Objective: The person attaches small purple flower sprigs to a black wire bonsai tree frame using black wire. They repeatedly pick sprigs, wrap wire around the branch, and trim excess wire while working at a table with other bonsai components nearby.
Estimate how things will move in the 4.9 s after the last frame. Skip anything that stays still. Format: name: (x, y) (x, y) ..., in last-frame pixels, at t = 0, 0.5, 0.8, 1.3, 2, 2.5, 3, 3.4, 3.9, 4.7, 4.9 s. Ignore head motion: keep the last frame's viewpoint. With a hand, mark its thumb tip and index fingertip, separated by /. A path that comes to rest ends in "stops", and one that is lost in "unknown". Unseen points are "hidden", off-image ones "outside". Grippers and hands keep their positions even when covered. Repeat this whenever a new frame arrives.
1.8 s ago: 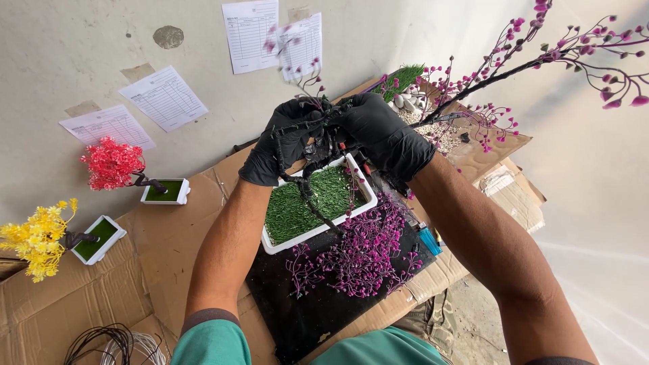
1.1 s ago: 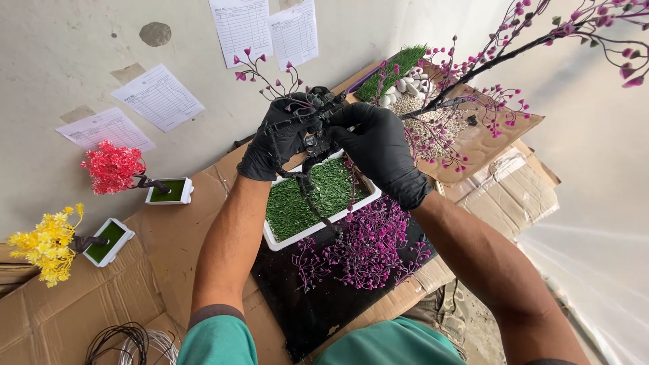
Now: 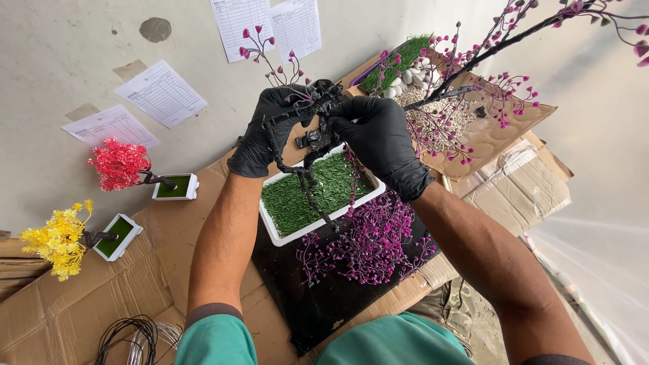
small purple flower sprig: (274, 61) (275, 59) (276, 57) (280, 56) (303, 63) (302, 72) (297, 81) (267, 77) (265, 78) (276, 64) (267, 71)
left hand: (313, 117)/(319, 99) (315, 116)/(321, 98) (315, 115)/(322, 97) (312, 111)/(318, 94) (307, 102)/(313, 84) (310, 103)/(317, 84) (318, 102)/(324, 85) (320, 111)/(326, 94) (315, 105)/(320, 87) (317, 100)/(323, 81) (314, 100)/(320, 80)

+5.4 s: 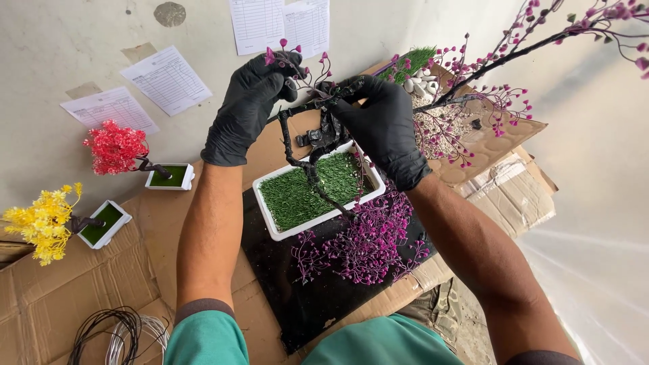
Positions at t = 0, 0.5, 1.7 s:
left hand: (283, 76)/(295, 59) (278, 67)/(284, 51) (237, 95)/(237, 75)
right hand: (325, 97)/(330, 96) (328, 83)/(345, 54) (389, 174)/(395, 151)

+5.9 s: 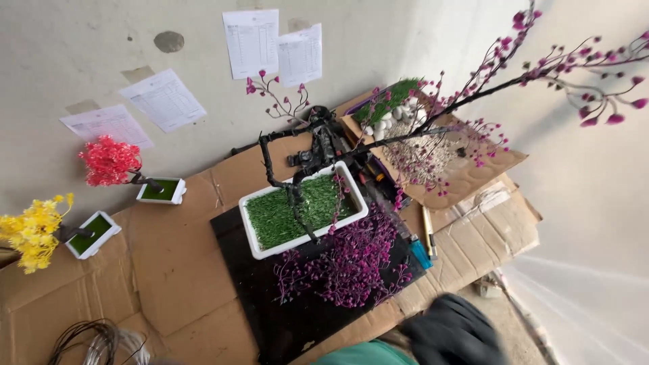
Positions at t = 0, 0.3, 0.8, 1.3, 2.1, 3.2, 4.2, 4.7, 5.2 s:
small purple flower sprig: hidden hidden (297, 283) (312, 277) (342, 284) (357, 285) (355, 275) (361, 309) (379, 287)
left hand: (245, 309)/(239, 296) (280, 315)/(267, 298) (277, 306)/(276, 302) (279, 304)/(284, 298) (323, 296)/(327, 288) (348, 296)/(352, 293) (325, 280)/(329, 273) (329, 280)/(335, 277) (329, 275)/(336, 276)
right hand: (390, 320)/(392, 315) (341, 314)/(336, 303) (329, 317)/(325, 305) (312, 311)/(307, 303) (337, 277)/(334, 271) (354, 287)/(351, 286) (341, 293)/(347, 266) (341, 285)/(342, 272) (350, 286)/(338, 269)

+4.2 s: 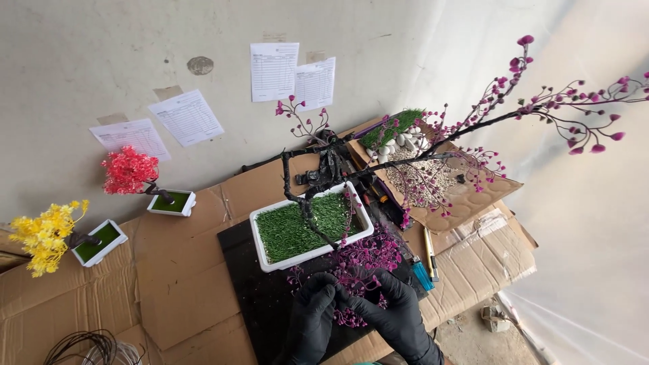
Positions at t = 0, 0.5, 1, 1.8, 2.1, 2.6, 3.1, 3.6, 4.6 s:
small purple flower sprig: (360, 285) (366, 317) (383, 296) (388, 309) (389, 293) (390, 297) (400, 134) (382, 138) (372, 144)
left hand: (331, 288)/(335, 281) (337, 286)/(342, 283) (337, 281)/(343, 282) (358, 279)/(364, 280) (365, 272)/(371, 277) (367, 288)/(370, 282) (304, 212)/(317, 187) (337, 189)/(336, 170) (340, 170)/(335, 154)
right hand: (348, 299)/(354, 272) (349, 289)/(350, 277) (357, 292)/(345, 275) (369, 295)/(363, 286) (374, 291)/(367, 286) (373, 308)/(371, 281) (371, 158)/(366, 162) (347, 160)/(349, 161) (340, 156)/(343, 153)

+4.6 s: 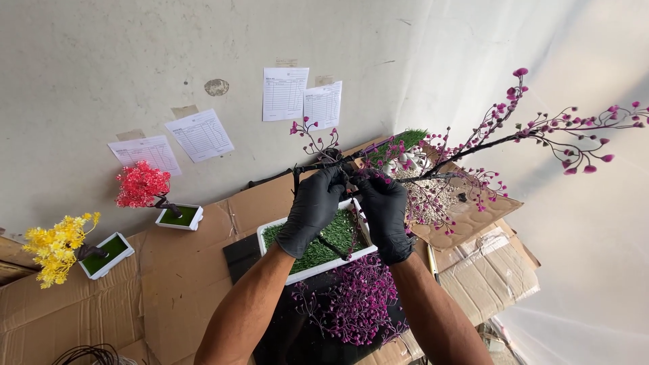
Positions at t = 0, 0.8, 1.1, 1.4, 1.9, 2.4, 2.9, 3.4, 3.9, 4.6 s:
small purple flower sprig: (377, 162) (371, 159) (370, 159) (369, 163) (367, 171) (366, 171) (365, 169) (369, 171) (374, 164) (369, 176)
right hand: (349, 172)/(351, 170) (344, 171)/(346, 170) (345, 174)/(347, 176) (346, 177)/(351, 176) (347, 182)/(350, 175) (346, 180)/(348, 177) (345, 181)/(348, 183) (341, 184)/(345, 172) (346, 175)/(347, 169) (357, 182)/(355, 168)

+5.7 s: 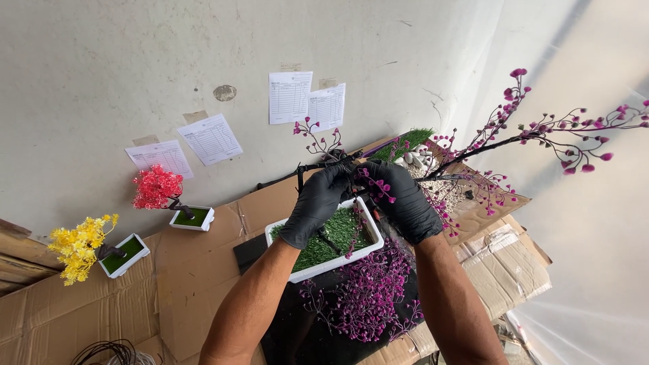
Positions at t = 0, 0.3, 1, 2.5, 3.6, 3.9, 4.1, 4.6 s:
small purple flower sprig: (374, 186) (366, 184) (362, 179) (367, 180) (373, 178) (366, 176) (369, 174) (363, 192)
left hand: (350, 176)/(353, 165) (350, 176)/(354, 168) (353, 176)/(356, 172) (355, 180)/(361, 178) (352, 180)/(354, 175) stops

